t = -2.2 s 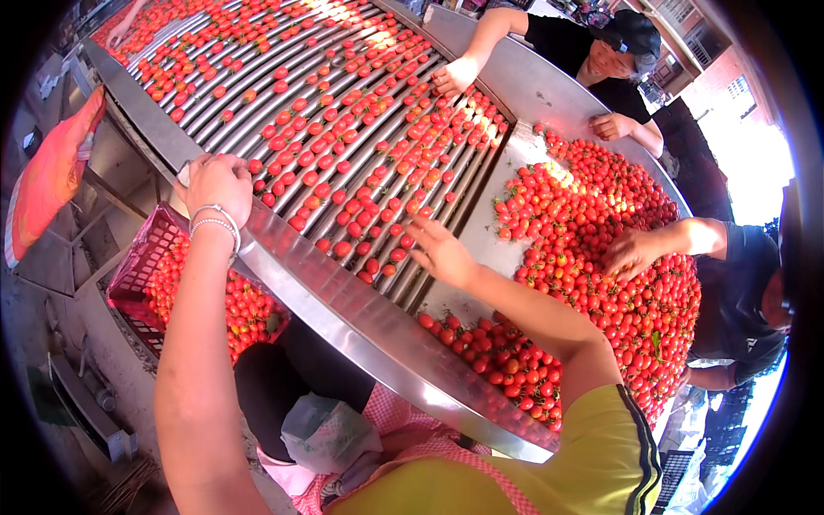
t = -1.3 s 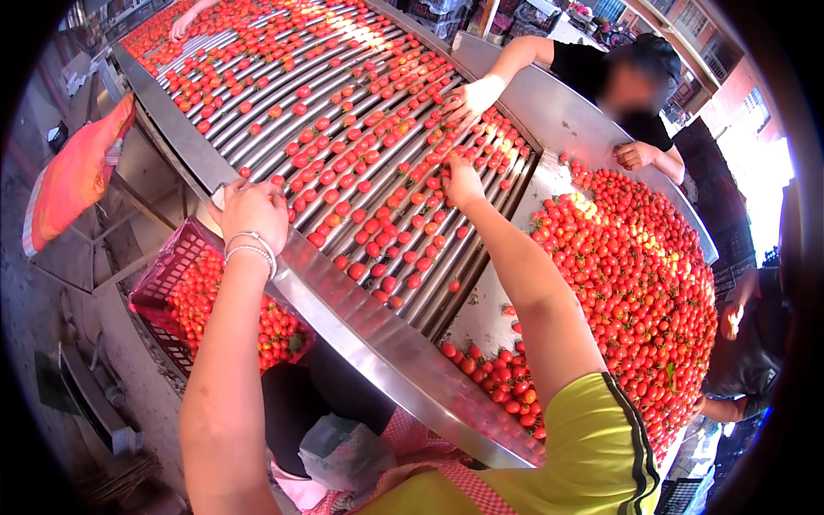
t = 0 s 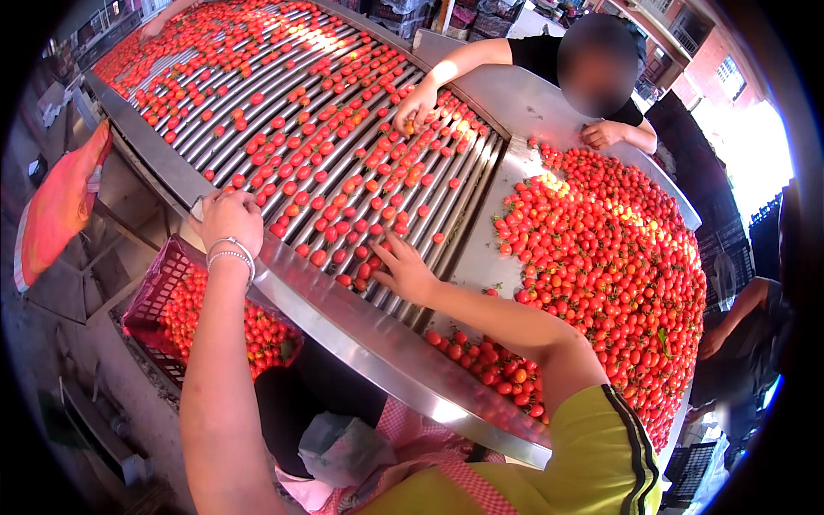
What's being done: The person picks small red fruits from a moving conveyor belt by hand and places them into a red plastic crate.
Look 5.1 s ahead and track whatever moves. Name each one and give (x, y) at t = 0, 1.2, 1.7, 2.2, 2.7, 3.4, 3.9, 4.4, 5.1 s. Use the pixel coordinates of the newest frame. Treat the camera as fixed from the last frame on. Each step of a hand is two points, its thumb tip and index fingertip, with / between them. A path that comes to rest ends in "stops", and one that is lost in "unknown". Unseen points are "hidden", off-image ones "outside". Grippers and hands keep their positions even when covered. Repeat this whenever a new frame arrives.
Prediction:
small orange-red tomato: hidden hidden hidden (322, 205) (169, 193) hidden hidden hidden hidden
left hand: (249, 206)/(250, 204) (259, 208)/(260, 209) (256, 212)/(260, 213) (260, 212)/(261, 210) (260, 198)/(236, 171) (255, 208)/(258, 208) (255, 209)/(256, 207) (260, 212)/(260, 210) (265, 212)/(266, 211)
right hand: (377, 277)/(373, 239) (426, 234)/(425, 202) (364, 184)/(363, 176) (320, 194)/(314, 180) (173, 170)/(168, 175) (457, 234)/(452, 210) (412, 219)/(409, 205) (468, 193)/(466, 193) (393, 179)/(381, 179)

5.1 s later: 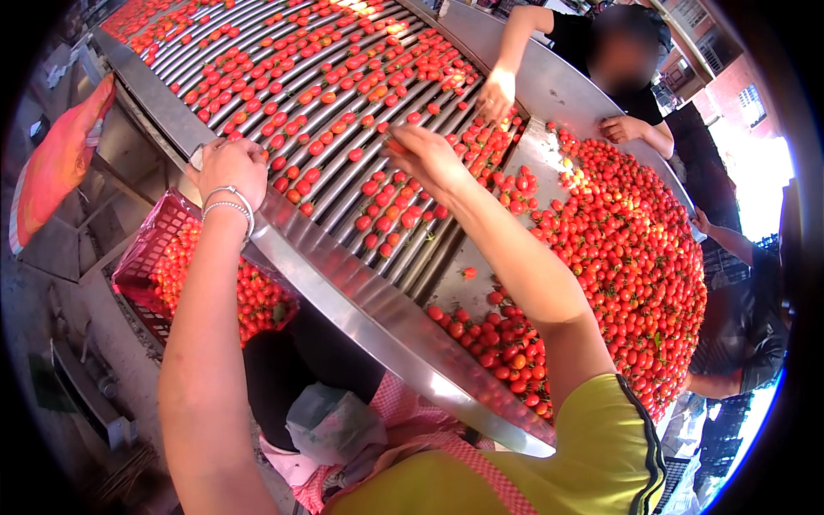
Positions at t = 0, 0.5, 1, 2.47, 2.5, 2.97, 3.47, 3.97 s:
left hand: (256, 156)/(257, 156) (261, 152)/(261, 155) (272, 154)/(269, 158) (276, 171)/(278, 138) (276, 172)/(277, 138) (288, 159)/(281, 140) (278, 172)/(271, 134) unknown
right hand: (398, 132)/(385, 132) (393, 161)/(391, 156) (387, 151)/(391, 137) (258, 77)/(257, 62) (236, 65)/(235, 51) (217, 46)/(220, 42) (150, 135)/(159, 126) (474, 254)/(468, 232)

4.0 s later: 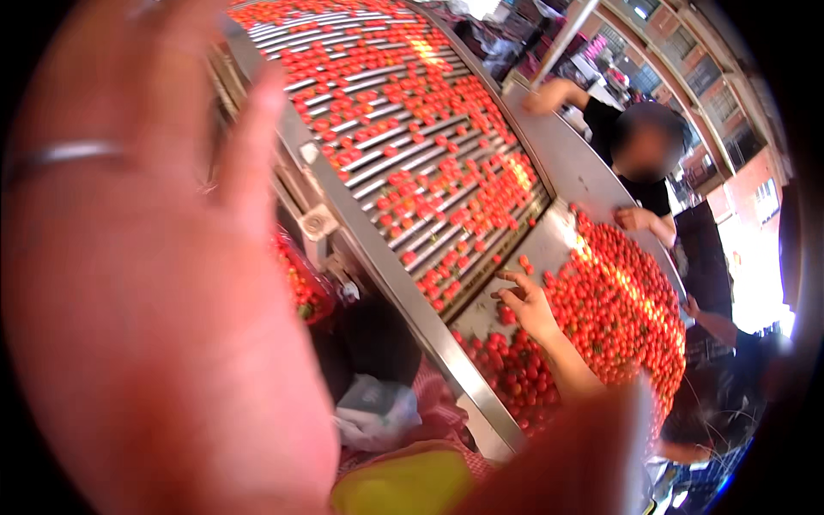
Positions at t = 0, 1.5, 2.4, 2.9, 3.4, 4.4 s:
left hand: (424, 410)/(408, 240) (531, 508)/(563, 508) (397, 317)/(398, 297) (461, 127)/(439, 99) (376, 135)/(370, 129) (416, 148)/(412, 140)
right hand: (498, 294)/(495, 277) (541, 376)/(550, 354) (536, 380)/(543, 357) (499, 401)/(515, 363) (477, 351)/(498, 319) (449, 308)/(444, 282)

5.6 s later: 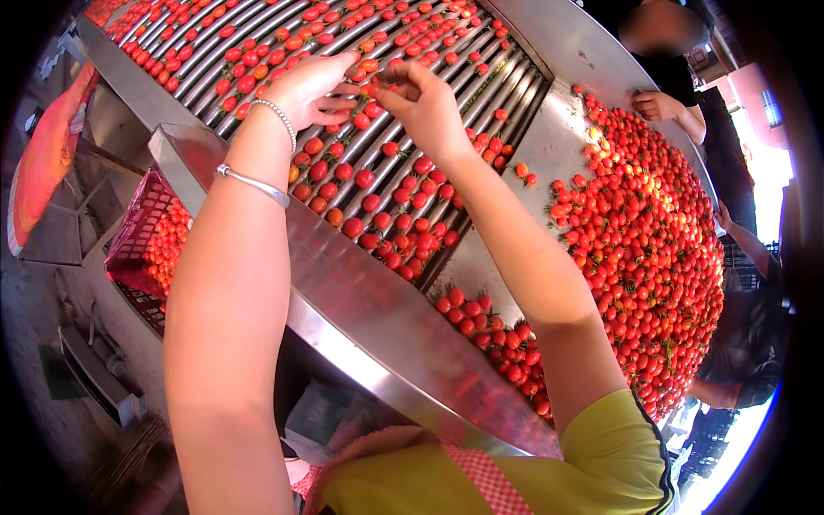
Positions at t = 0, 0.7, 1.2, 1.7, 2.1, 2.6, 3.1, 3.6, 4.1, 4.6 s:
handful of small red tomatoes: (345, 93) (329, 76) (344, 85) (363, 112) (344, 94) hidden hidden hidden hidden hidden
small red tomato: hidden hidden (463, 131) (392, 106) hidden hidden hidden hidden hidden hidden
left hand: (355, 57)/(355, 70) (345, 45)/(357, 58) (362, 52)/(370, 67) (399, 90)/(391, 108) (357, 70)/(357, 83) (347, 61)/(349, 72) (351, 66)/(352, 75) (365, 70)/(365, 75) (363, 73)/(365, 83) (370, 75)/(372, 83)
right hand: (375, 99)/(379, 82) (472, 159)/(473, 144) (452, 137)/(456, 129) (400, 135)/(410, 105) (406, 254)/(386, 219) (514, 191)/(527, 163) (520, 178)/(541, 163) (561, 238)/(572, 205) (528, 260)/(544, 220) (453, 159)/(453, 144)

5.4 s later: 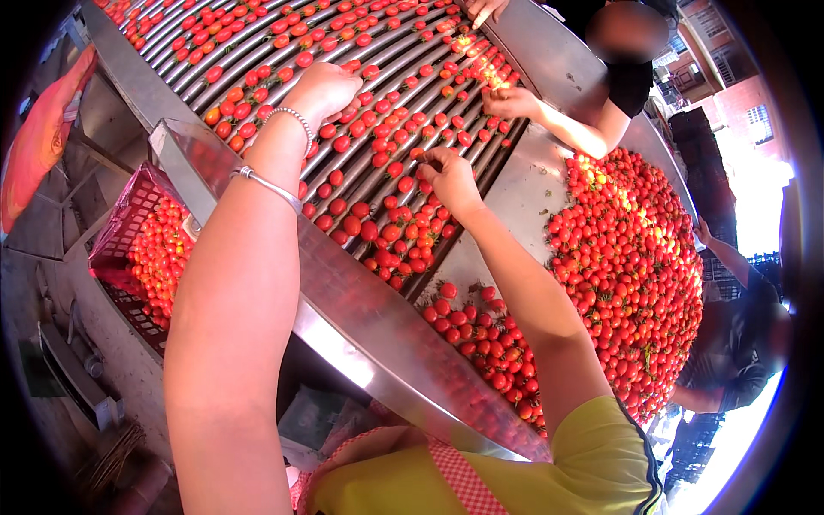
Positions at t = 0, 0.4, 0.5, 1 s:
right hand: (422, 171)/(423, 158) (422, 166)/(422, 155) (391, 213)/(382, 195) (468, 225)/(463, 215)

